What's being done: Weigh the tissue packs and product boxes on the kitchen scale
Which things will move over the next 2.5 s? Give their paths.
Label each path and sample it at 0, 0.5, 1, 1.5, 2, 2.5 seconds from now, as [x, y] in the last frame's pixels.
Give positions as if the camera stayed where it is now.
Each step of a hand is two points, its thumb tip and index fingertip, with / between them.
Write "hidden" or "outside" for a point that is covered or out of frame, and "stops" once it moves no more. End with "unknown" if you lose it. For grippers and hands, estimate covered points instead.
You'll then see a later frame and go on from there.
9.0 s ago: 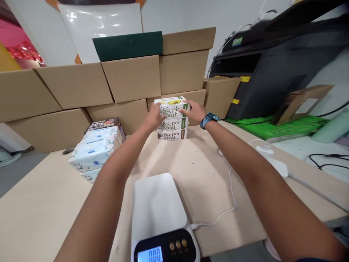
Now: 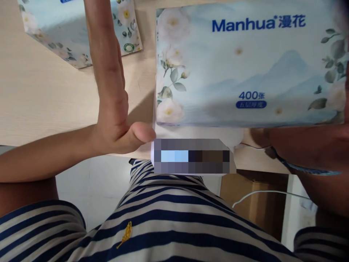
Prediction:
light blue Manhua tissue pack: [76, 31] [76, 31] [76, 31] [76, 31] [76, 31] [97, 28]

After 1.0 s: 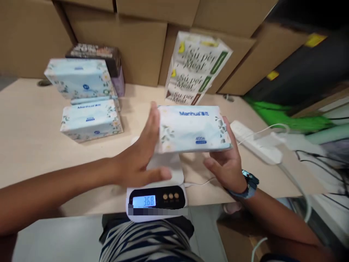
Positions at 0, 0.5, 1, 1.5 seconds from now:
light blue Manhua tissue pack: [193, 129] [186, 116] [180, 105] [183, 109]
light blue Manhua tissue pack: [92, 120] [92, 120] [92, 120] [105, 124]
right hand: [205, 163]/[224, 121] [189, 127]/[187, 111] [182, 114]/[183, 99] [109, 122]/[115, 120]

